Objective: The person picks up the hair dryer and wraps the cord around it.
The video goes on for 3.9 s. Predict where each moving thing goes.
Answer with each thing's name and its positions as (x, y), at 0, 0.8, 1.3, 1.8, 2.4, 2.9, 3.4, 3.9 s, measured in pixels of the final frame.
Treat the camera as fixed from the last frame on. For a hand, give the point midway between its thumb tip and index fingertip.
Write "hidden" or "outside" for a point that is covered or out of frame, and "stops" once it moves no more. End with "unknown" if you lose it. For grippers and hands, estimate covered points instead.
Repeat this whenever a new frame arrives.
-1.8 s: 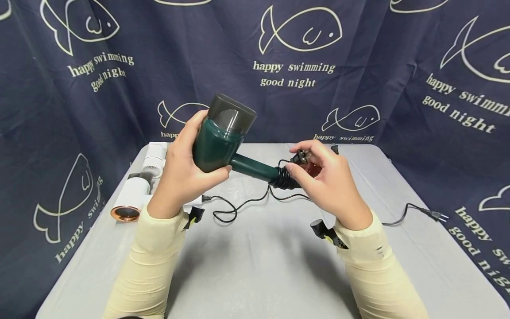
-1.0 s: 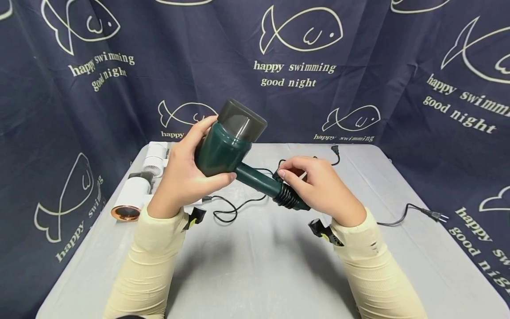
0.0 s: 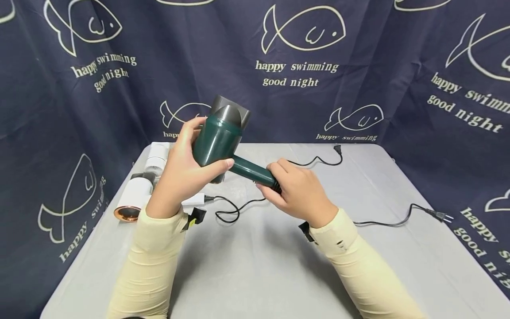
dark green hair dryer with black cord: (221, 149) (356, 140) (370, 148) (367, 147) stops
white hair dryer with black nozzle, copper ring and black cord: (137, 195) (137, 195) (137, 195) (137, 195) (137, 195) (145, 194) (145, 194) (147, 189)
left hand: (225, 139) (236, 147) (241, 153) (239, 154) (177, 166) (143, 184) (144, 192) (143, 186)
right hand: (272, 182) (370, 168) (387, 168) (381, 168) (378, 169) (378, 158) (351, 164) (346, 172)

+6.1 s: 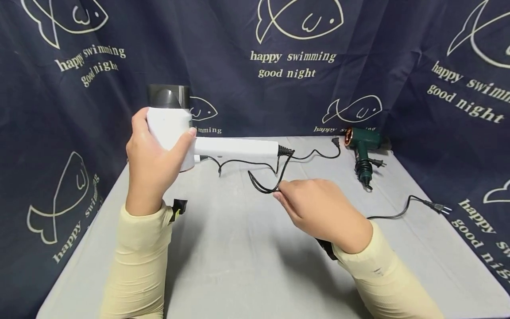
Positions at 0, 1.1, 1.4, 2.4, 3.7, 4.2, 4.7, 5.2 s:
white hair dryer with black nozzle, copper ring and black cord: (177, 137) (194, 145) (191, 145) (177, 142) (164, 132) (181, 140) (192, 145) (193, 149)
left hand: (177, 120) (198, 130) (196, 130) (177, 122) (164, 114) (185, 123) (198, 131) (202, 133)
right hand: (287, 202) (295, 169) (297, 165) (279, 183) (272, 216) (276, 191) (289, 173) (286, 170)

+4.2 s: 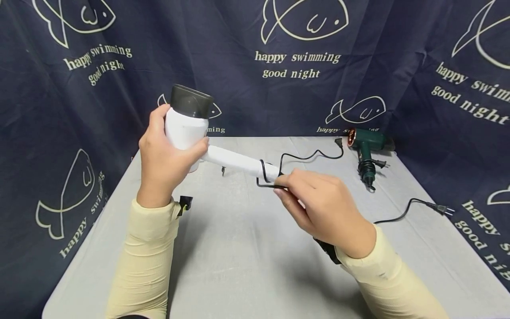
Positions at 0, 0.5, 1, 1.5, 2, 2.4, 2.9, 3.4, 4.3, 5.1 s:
white hair dryer with black nozzle, copper ring and black cord: (190, 137) (200, 143) (200, 147) (196, 142) (194, 137) (185, 132) (186, 132) (193, 137) (205, 147) (206, 146)
left hand: (191, 122) (205, 130) (209, 132) (202, 124) (198, 121) (190, 117) (189, 117) (197, 121) (213, 133) (213, 131)
right hand: (282, 189) (294, 171) (291, 169) (280, 178) (276, 183) (269, 191) (275, 189) (282, 182) stops

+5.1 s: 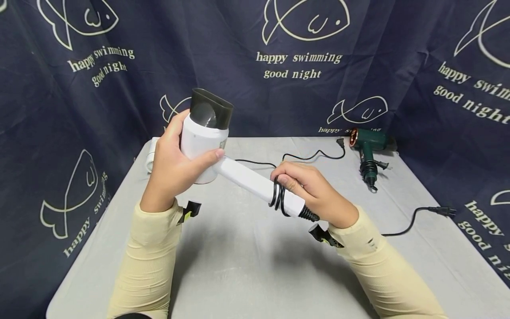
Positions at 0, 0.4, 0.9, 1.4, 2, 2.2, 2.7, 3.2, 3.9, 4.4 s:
white hair dryer with black nozzle, copper ring and black cord: (207, 146) (202, 141) (198, 137) (193, 135) (192, 135) (191, 134) (196, 136) (203, 141) (212, 149) (212, 150)
left hand: (214, 131) (209, 125) (204, 122) (198, 120) (197, 120) (195, 119) (200, 122) (209, 126) (220, 134) (220, 135)
right hand: (281, 182) (281, 183) (277, 185) (271, 186) (269, 194) (270, 197) (276, 191) (282, 186) stops

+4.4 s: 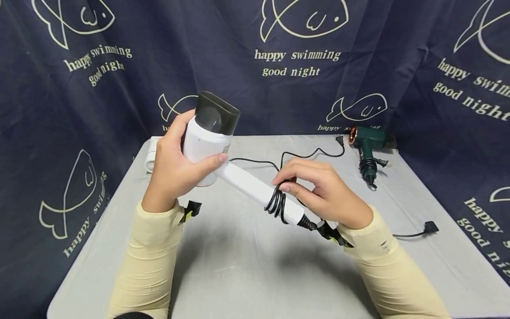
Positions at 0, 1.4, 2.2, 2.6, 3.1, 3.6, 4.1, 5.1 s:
white hair dryer with black nozzle, copper ring and black cord: (210, 150) (187, 133) (187, 133) (196, 138) (208, 144) (214, 151) (213, 153) (204, 143)
left hand: (218, 135) (192, 117) (193, 118) (200, 121) (216, 129) (223, 138) (223, 137) (211, 125)
right hand: (282, 187) (263, 191) (273, 193) (285, 181) (288, 180) (285, 186) (284, 182) (280, 184)

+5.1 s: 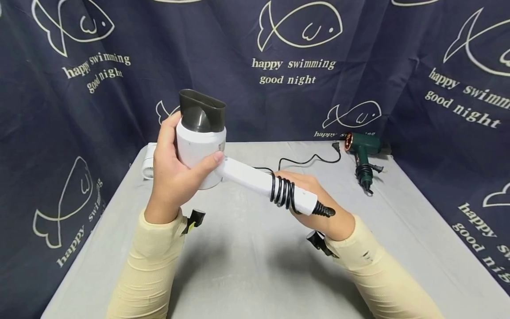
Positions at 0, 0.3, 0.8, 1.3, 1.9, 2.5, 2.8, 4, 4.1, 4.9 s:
white hair dryer with black nozzle, copper ring and black cord: (204, 151) (194, 143) (185, 140) (187, 142) (208, 150) (213, 152) (216, 151) (219, 158) (218, 158) (209, 150)
left hand: (211, 133) (199, 126) (191, 121) (192, 124) (214, 134) (219, 136) (220, 136) (227, 144) (226, 144) (214, 134)
right hand: (278, 191) (272, 191) (267, 194) (271, 199) (279, 193) (274, 198) (266, 210) (289, 186) (289, 186) (280, 193)

